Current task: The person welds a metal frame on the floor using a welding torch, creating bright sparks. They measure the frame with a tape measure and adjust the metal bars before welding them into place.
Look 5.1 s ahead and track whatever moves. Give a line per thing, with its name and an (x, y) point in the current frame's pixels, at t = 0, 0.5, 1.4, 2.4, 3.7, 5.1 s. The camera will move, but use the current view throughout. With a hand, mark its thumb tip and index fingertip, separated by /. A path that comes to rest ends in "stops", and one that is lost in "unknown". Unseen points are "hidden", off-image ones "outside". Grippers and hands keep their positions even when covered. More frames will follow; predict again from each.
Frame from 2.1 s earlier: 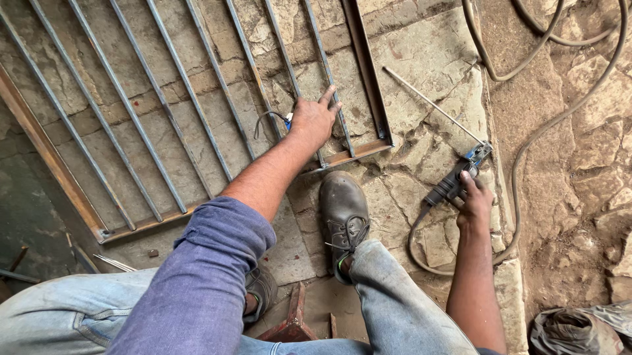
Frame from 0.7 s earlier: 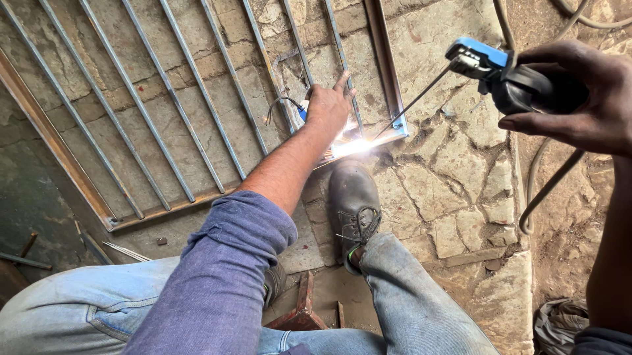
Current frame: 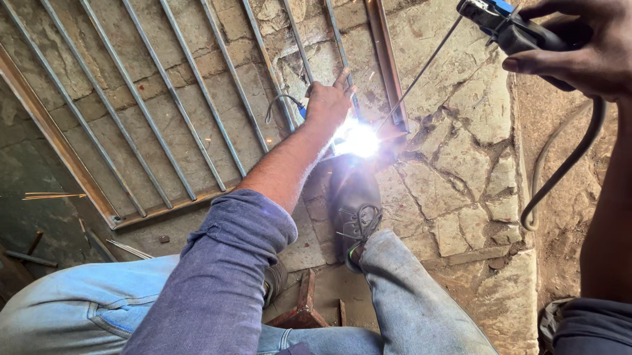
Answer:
welding electrode holder: (523, 37) (516, 36) (529, 51) (558, 87) outside outside
blue tape measure: (303, 110) (301, 110) (300, 107) (297, 98) (324, 36) (326, 88)
left hand: (345, 103)/(352, 86) (337, 103)/(350, 87) (338, 103)/(349, 85) (334, 99)/(349, 80) (379, 8)/outside (309, 112)/(286, 96)
right hand: (510, 66)/(526, 15) (503, 64)/(522, 12) (521, 68)/(537, 30) (561, 94)/(582, 67) (462, 78)/(470, 7) (319, 109)/(314, 78)

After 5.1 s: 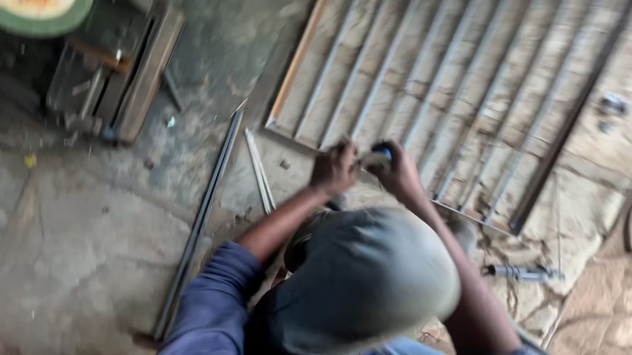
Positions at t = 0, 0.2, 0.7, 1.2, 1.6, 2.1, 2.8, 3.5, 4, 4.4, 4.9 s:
blue tape measure: (378, 159) (361, 170) (450, 122) (478, 131) (471, 130) (469, 132) (466, 134) (468, 135) (472, 137) (428, 157) (370, 181)
thin steel bar: (420, 64) (420, 64) (420, 64) (420, 64) (364, 7) (362, 22) (355, 50) (352, 68) (354, 76) stops
left hand: (357, 164)/(355, 147) (332, 156)/(327, 152) (299, 100)/(292, 101) (353, 68)/(344, 70) (350, 83)/(345, 81) (350, 87)/(342, 83) (347, 91)/(340, 86) (349, 92)/(341, 87) (352, 95)/(343, 71) (355, 99)/(340, 56) (354, 97)/(339, 52)
right hand: (367, 166)/(376, 150) (357, 180)/(359, 160) (445, 130)/(436, 122) (474, 137)/(464, 137) (470, 138)/(457, 130) (469, 142)/(456, 133) (465, 144)/(455, 133) (465, 147)/(456, 136) (469, 145)/(455, 137) (431, 162)/(407, 159) (535, 156)/(553, 148)

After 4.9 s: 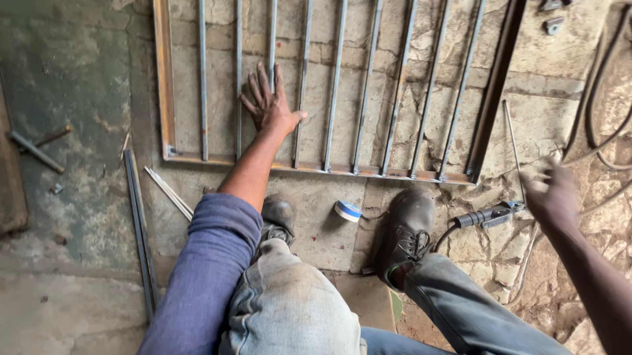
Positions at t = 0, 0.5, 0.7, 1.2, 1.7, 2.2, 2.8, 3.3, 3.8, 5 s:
welding electrode holder: (487, 215) (485, 212) (497, 219) (498, 185) (407, 175) (402, 185) (402, 185) (405, 179) (412, 169) (408, 169)
left hand: (304, 117)/(272, 62) (301, 114)/(267, 58) (302, 114)/(266, 57) (303, 117)/(264, 60) (302, 116)/(263, 60) (302, 112)/(265, 57) (301, 114)/(262, 57) stops
right hand: (517, 181)/(541, 164) (493, 207)/(480, 210) (511, 215)/(498, 209) (492, 217)/(505, 182) (405, 213)/(411, 168) (400, 218)/(400, 174) (402, 219)/(404, 173) (404, 217)/(406, 168) (409, 201)/(413, 171) (410, 200)/(407, 177)

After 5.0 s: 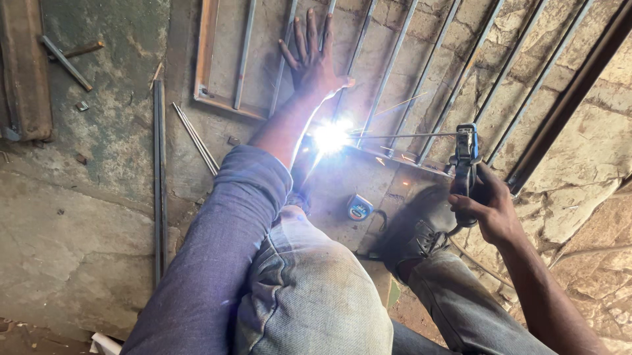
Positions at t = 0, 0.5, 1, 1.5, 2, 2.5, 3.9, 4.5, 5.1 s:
welding electrode holder: (465, 170) (464, 169) (558, 201) (508, 216) (530, 223) stops
blue tape measure: (359, 207) (359, 207) (359, 207) (359, 207) (379, 222) (367, 160) (442, 120) (445, 119) (417, 109)
thin steel bar: (331, 8) (331, 8) (331, 8) (331, 8) (331, 8) (331, 8) (330, 51) (329, 49) (314, 39)
thin steel bar: (282, 59) (282, 59) (282, 59) (282, 59) (282, 59) (282, 59) (282, 59) (282, 59) (281, 41)
left hand: (350, 85)/(326, 13) (351, 86)/(326, 14) (350, 84)/(326, 13) (357, 192)/(380, 182) (371, 227)/(390, 211) (371, 166)/(369, 130) (337, 52)/(326, 46) (338, 53)/(328, 47) (308, 39)/(295, 34)
right hand: (456, 203)/(459, 178) (451, 200)/(456, 176) (588, 204)/(576, 188) (518, 227)/(502, 220) (448, 248)/(451, 216) (358, 171)/(367, 151) (443, 149)/(433, 118) (444, 149)/(434, 119) (421, 133)/(408, 110)

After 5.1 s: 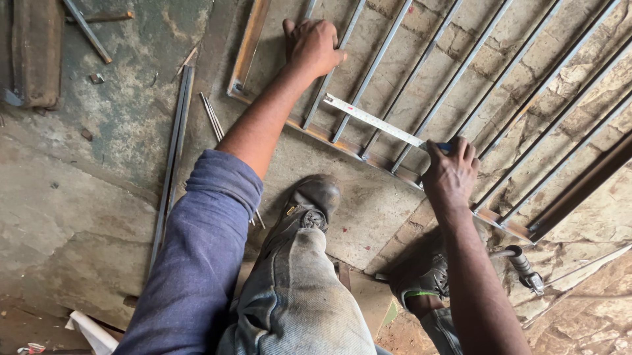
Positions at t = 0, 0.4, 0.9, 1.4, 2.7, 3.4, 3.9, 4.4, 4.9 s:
welding electrode holder: (524, 269) (524, 269) (524, 269) (524, 269) (592, 227) (434, 144) (427, 138) (420, 146) (424, 152)
blue tape measure: (442, 148) (435, 148) (432, 149) (428, 169) (338, 217) stops
thin steel bar: (334, 63) (329, 65) (327, 66) (327, 65) (333, 48) stops
left hand: (343, 56)/(331, 48) (339, 58)/(328, 54) (337, 60)/(326, 53) (336, 60)/(323, 30) (340, 52)/outside (338, 47)/outside (341, 45)/outside (338, 48)/outside (339, 48)/outside
right hand: (439, 170)/(429, 145) (436, 169)/(424, 143) (435, 169)/(421, 146) (426, 177)/(412, 155) (625, 215)/(597, 206) (420, 151)/(433, 136) (410, 158)/(429, 128) (402, 171)/(435, 120) (405, 172)/(424, 140)

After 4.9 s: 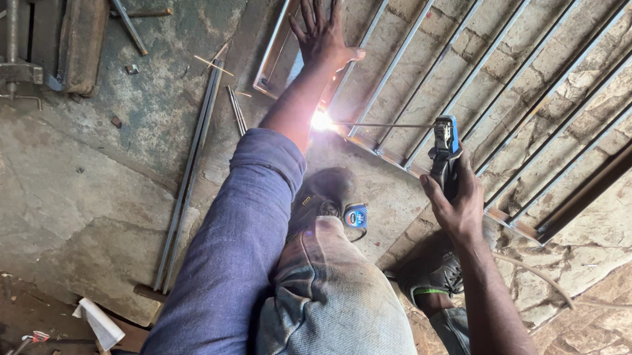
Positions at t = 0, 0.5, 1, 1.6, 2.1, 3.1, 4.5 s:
welding electrode holder: (445, 158) (450, 160) (450, 163) (492, 163) (474, 163) (439, 207) (449, 199)
left hand: (361, 57)/outside (358, 59)/outside (359, 60)/outside (365, 55)/(367, 19) (369, 100)/(368, 24) stops
right hand: (424, 177)/(444, 147) (432, 171)/(440, 158) (438, 164)/(438, 161) (473, 178)/(483, 162) (450, 181)/(469, 155) (418, 227)/(445, 190) (423, 223)/(448, 190)

